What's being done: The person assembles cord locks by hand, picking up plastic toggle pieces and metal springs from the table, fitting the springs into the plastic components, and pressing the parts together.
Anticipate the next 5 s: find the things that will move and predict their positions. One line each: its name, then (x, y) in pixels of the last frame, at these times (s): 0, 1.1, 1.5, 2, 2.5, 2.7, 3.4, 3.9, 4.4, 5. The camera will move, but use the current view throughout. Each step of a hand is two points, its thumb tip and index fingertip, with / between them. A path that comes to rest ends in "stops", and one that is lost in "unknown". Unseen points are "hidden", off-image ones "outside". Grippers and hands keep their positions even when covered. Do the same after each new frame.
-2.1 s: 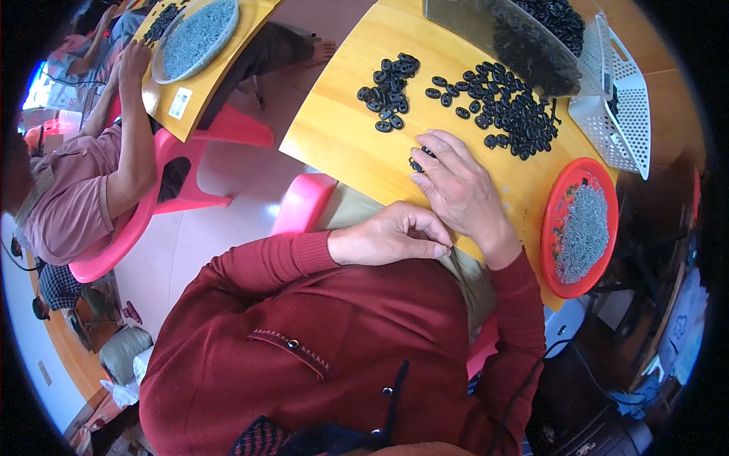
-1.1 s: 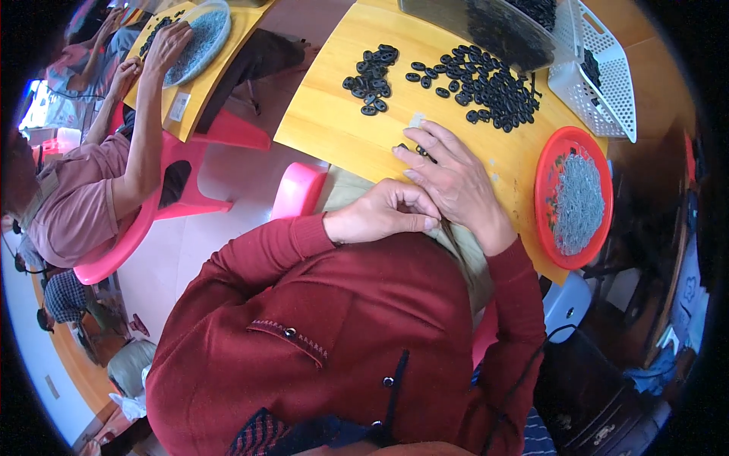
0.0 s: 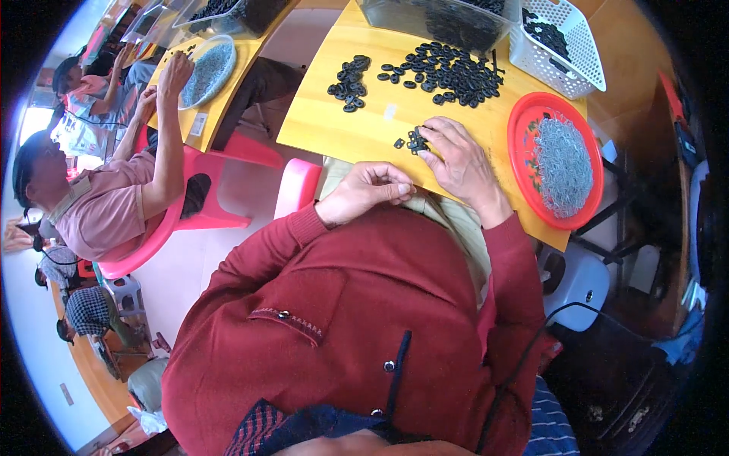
left hand: (402, 188)/(409, 186) (406, 187)/(411, 187) (409, 183)/(414, 184) (413, 183)/(417, 180) (416, 177)/(418, 176) (416, 175)/(418, 174) (418, 167)/(418, 164) (418, 162)/(418, 160) (418, 169)/(419, 167) (402, 167)/(409, 168)
right hand: (428, 153)/(426, 132) (433, 155)/(426, 143) (434, 153)/(427, 141) (431, 152)/(426, 140) (429, 150)/(425, 136) (428, 147)/(422, 133) (428, 143)/(424, 126) (427, 139)/(426, 123) (427, 141)/(425, 123) (442, 182)/(447, 166)

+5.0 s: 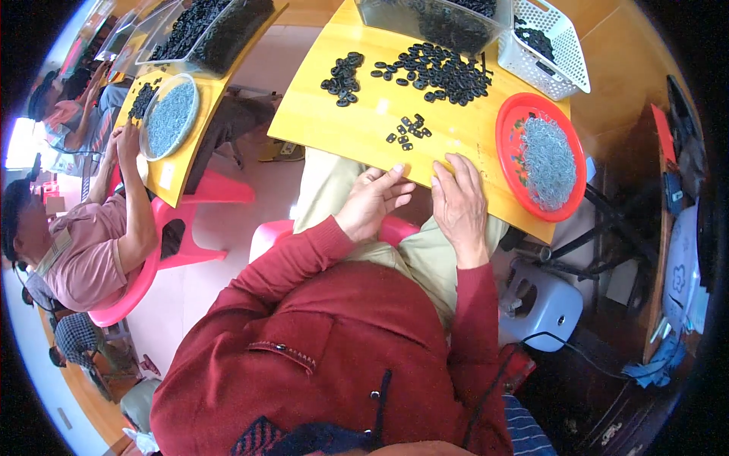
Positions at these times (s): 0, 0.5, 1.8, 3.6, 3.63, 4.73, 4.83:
left hand: (397, 168)/(403, 169) (391, 171)/(399, 173) (395, 167)/(400, 172) (393, 191)/(398, 198) (393, 191)/(398, 198) (389, 181)/(389, 175) (389, 182)/(389, 175)
right hand: (438, 181)/(442, 165) (440, 194)/(440, 169) (443, 185)/(436, 156) (445, 154)/(446, 137) (445, 155)/(446, 138) (443, 146)/(440, 132) (439, 145)/(438, 134)

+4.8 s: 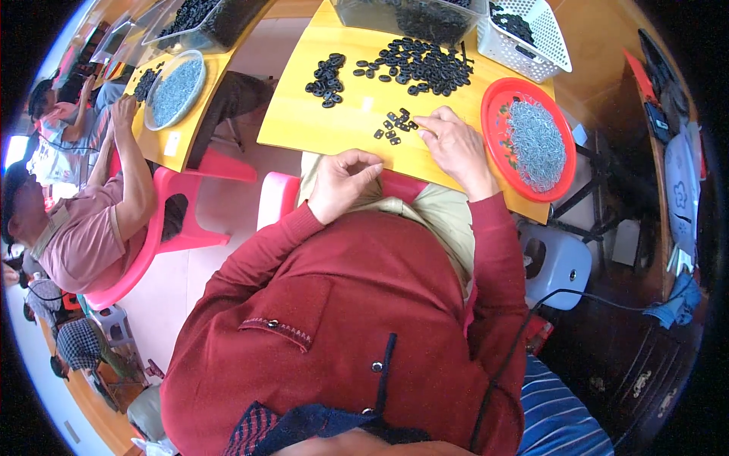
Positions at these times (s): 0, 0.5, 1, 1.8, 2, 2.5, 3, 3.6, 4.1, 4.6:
small black plastic toggle insert: (412, 125) (422, 153) (415, 165) (403, 186) (403, 189) (401, 188) (405, 186) (407, 176) stops
small metal spring: hidden hidden hidden hidden hidden hidden hidden (433, 162) (407, 175) (408, 175)
left hand: (378, 169)/(377, 163) (383, 173)/(384, 169) (389, 176)/(391, 170) (394, 175)/(400, 179) (393, 177)/(398, 178) (393, 179)/(398, 180) (393, 181)/(400, 178) (394, 176)/(403, 171) stops
right hand: (425, 133)/(424, 123) (421, 174)/(427, 155) (422, 183)/(423, 176) (490, 149)/(493, 143) (512, 138)/(509, 126) (510, 131)/(504, 126) (509, 137)/(505, 132) (439, 163)/(436, 157) (414, 173)/(411, 173) (413, 176)/(412, 174)

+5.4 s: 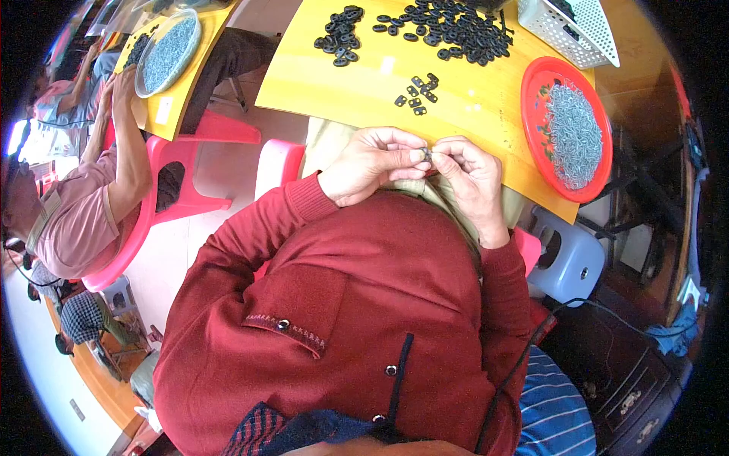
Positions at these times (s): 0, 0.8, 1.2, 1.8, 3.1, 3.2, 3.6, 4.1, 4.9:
black oval cord lock shell: (443, 55) (443, 55) (443, 55) (443, 55) (443, 55) (443, 55) (447, 61) (460, 89) (471, 82)
right hand: (438, 154)/(435, 154) (437, 156)/(436, 155) (435, 156)/(434, 157) (436, 155)/(433, 156) (451, 114)/(449, 107) (454, 101)/(453, 92) (455, 71)/(455, 59) (463, 96)/(473, 92) (470, 93)/(469, 77)

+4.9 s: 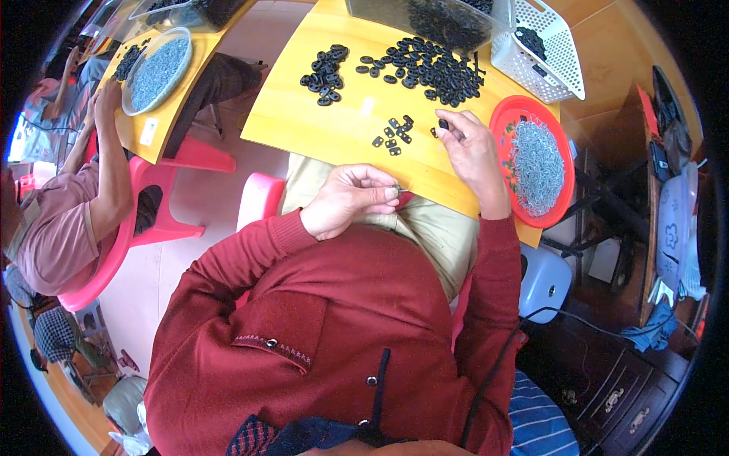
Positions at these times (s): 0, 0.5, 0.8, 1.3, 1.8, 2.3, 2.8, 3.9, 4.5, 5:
black oval cord lock shell: (443, 123) (446, 144) (435, 160) (428, 166) (418, 169) (411, 176) (409, 177) (416, 169) (422, 165) (424, 170)
right hand: (442, 133)/(441, 117) (438, 151)/(442, 134) (429, 168)/(431, 149) (421, 175)/(422, 159) (418, 175)/(415, 160) (411, 186)/(407, 166) (411, 187)/(406, 168) (416, 179)/(412, 162) (428, 171)/(427, 165) (431, 177)/(429, 167)

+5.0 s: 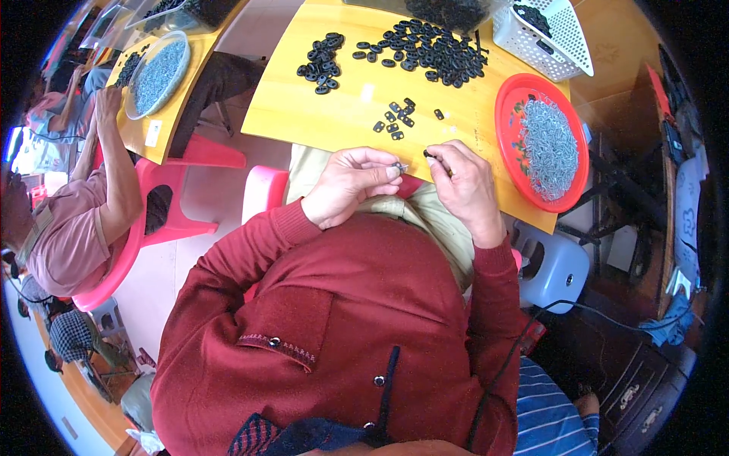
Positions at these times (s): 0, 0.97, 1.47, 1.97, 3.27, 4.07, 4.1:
black oval cord lock shell: (428, 154) (417, 163) (416, 164) (414, 164) (409, 168) stops
right hand: (436, 161)/(434, 151) (418, 174)/(414, 155) (416, 174)/(411, 154) (416, 176)/(409, 156) (410, 179)/(403, 158) (406, 181)/(401, 163) (406, 181)/(400, 164)

